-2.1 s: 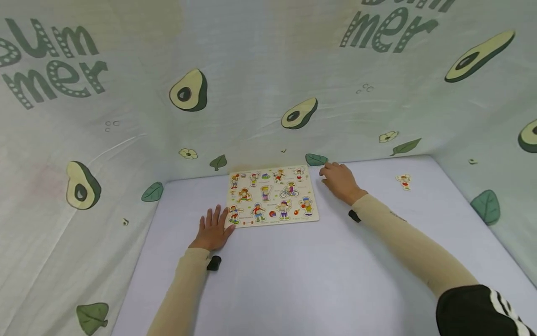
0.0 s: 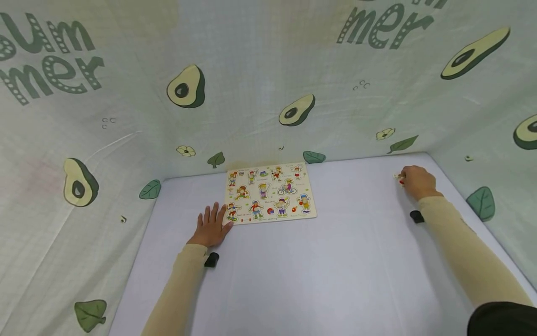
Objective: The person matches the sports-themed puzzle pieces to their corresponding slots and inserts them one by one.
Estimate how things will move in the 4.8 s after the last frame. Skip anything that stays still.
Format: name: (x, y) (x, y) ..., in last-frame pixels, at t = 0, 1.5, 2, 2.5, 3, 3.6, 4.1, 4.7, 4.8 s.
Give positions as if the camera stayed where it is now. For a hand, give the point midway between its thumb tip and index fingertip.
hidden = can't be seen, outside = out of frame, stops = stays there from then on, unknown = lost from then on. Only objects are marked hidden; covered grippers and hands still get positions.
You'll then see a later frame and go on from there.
small wooden puzzle piece with a cartoon child: (400, 178) (332, 173) (312, 172) (301, 171) (297, 172) stops
right hand: (412, 178) (337, 172) (315, 171) (303, 170) stops

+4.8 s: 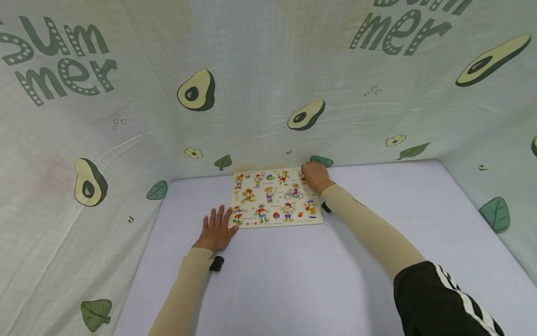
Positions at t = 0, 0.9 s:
right hand: (307, 175) (330, 181)

